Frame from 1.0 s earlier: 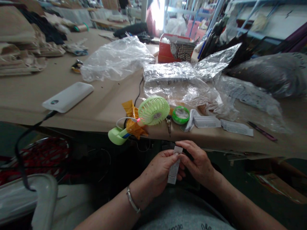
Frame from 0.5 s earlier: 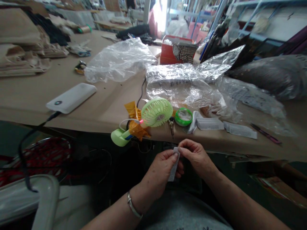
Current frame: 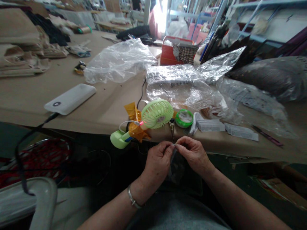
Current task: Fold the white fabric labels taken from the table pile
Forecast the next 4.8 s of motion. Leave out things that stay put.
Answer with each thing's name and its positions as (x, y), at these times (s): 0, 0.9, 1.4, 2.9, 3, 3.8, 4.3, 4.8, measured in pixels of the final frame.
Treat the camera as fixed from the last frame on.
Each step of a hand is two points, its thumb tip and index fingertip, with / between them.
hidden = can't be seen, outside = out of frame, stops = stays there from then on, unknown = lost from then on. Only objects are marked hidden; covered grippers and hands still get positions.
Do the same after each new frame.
white fabric label: hidden hidden hidden (184, 164) (183, 167) (183, 168) (178, 169) (180, 170)
left hand: (173, 147)/(176, 149) (171, 144)/(175, 147) (173, 145)/(177, 149) (188, 151)/(190, 152) (187, 153)/(190, 153) (187, 151)/(191, 155) (183, 155)/(186, 155) (185, 157)/(187, 157)
right hand: (177, 146)/(177, 149) (176, 143)/(176, 146) (176, 144)/(176, 146) (203, 142)/(206, 129) (206, 141)/(205, 132) (188, 174)/(185, 179) (224, 147)/(234, 131) (243, 146)/(238, 144)

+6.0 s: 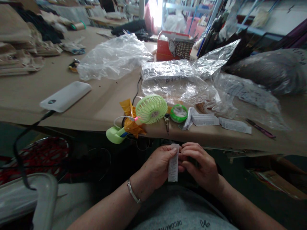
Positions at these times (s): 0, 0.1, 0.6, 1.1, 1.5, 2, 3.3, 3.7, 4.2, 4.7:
white fabric label: (174, 164) (174, 165) (174, 166) (176, 173) (173, 167) (172, 166) (167, 146) (167, 145) (167, 144) (166, 152)
left hand: (182, 150)/(185, 151) (183, 151)/(187, 154) (183, 154)/(185, 161) (187, 162)/(187, 169) (183, 156)/(183, 162) (181, 155)/(182, 163) (167, 139)/(171, 142) (166, 138)/(170, 141) (165, 136)/(169, 141) (166, 142)/(169, 148)
right hand: (184, 162)/(182, 155) (186, 151)/(184, 146) (180, 149)/(179, 150) (184, 163)/(177, 159) (181, 157)/(176, 145) (179, 153)/(175, 141) (170, 138)/(171, 141) (170, 137)/(170, 140) (170, 136)/(170, 139) (176, 144)/(176, 144)

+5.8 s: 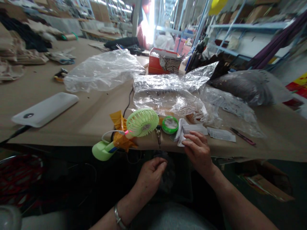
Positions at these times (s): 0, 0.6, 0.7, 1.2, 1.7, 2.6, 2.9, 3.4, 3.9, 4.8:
white fabric label: (181, 137) (171, 170) (170, 172) (172, 175) (169, 175) (168, 178) (169, 178) (165, 176) (166, 178) (168, 195)
white fabric label: hidden hidden hidden hidden hidden (222, 139) (195, 143) hidden hidden hidden
left hand: (167, 164)/(169, 166) (173, 158)/(177, 159) (172, 159)/(175, 159) (175, 161)/(179, 162) (177, 165)/(179, 166) (172, 164)/(175, 167) (172, 164)/(176, 166) (170, 164)/(170, 164) (173, 167)/(175, 169) (176, 177)/(180, 185)
right hand: (185, 144)/(182, 144) (187, 148)/(190, 135) (189, 146)/(191, 135) (185, 171)/(181, 173) (176, 189)/(173, 192) (222, 148)/(219, 145) (203, 153)/(200, 152) (172, 182)/(168, 187) (172, 189)/(164, 194) (179, 190)/(162, 169)

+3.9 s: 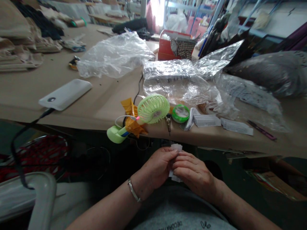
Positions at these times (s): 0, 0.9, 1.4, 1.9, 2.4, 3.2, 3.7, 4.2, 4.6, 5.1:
white fabric label: (175, 163) (177, 177) (179, 183) (179, 184) (175, 178) (172, 177) (169, 150) (169, 147) stops
left hand: (182, 154)/(184, 155) (186, 163)/(189, 171) (189, 169)/(191, 174) (187, 169)/(191, 174) (183, 163)/(186, 172) (180, 162)/(182, 171) (172, 148)/(176, 150) (168, 140)/(171, 144) (167, 138)/(171, 142) (167, 137)/(171, 141)
right hand: (180, 173)/(173, 176) (189, 174)/(172, 154) (188, 175)/(178, 168) (186, 168)/(176, 166) (182, 164)/(175, 152) (177, 157)/(177, 158) (173, 144)/(175, 148) (174, 138)/(173, 141) (174, 137)/(174, 141) (173, 136)/(172, 139)

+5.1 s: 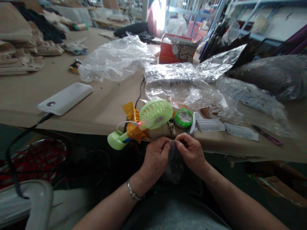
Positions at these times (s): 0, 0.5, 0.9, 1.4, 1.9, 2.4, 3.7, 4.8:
white fabric label: (171, 151) (174, 159) (176, 168) (172, 165) hidden hidden hidden hidden
white fabric label: hidden hidden hidden (199, 124) (196, 132) (187, 159) (184, 168) (180, 168)
left hand: (170, 142)/(174, 147) (173, 148)/(175, 154) (175, 152)/(175, 159) (173, 158)/(176, 153) (180, 161)/(184, 163) (192, 151)/(195, 152) (192, 156)/(193, 159) (188, 158)/(187, 160)
right hand: (177, 142)/(176, 145) (181, 148)/(177, 148) (186, 126)/(185, 117) (205, 131)/(201, 128) (200, 139)/(196, 139) (203, 154)/(199, 143) (202, 171)/(199, 158) (185, 177)/(181, 179)

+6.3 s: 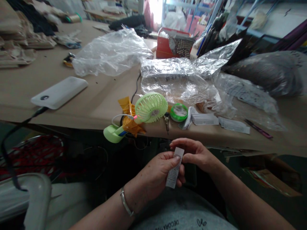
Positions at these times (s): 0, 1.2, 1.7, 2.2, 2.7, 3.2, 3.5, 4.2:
white fabric label: (175, 168) (167, 150) (166, 145) (166, 145) (166, 144) (167, 150) (168, 154) hidden
left hand: (182, 157)/(184, 164) (173, 147)/(175, 151) (167, 140)/(171, 143) (166, 137)/(170, 142) (166, 137)/(170, 141) (168, 140)/(171, 146) (169, 144)/(171, 148) (181, 143)/(184, 148)
right hand: (181, 159)/(173, 145) (171, 144)/(174, 147) (170, 139)/(171, 142) (170, 137)/(170, 140) (170, 136)/(170, 139) (173, 141)/(172, 141) (196, 136)/(193, 133) (193, 144)/(189, 145)

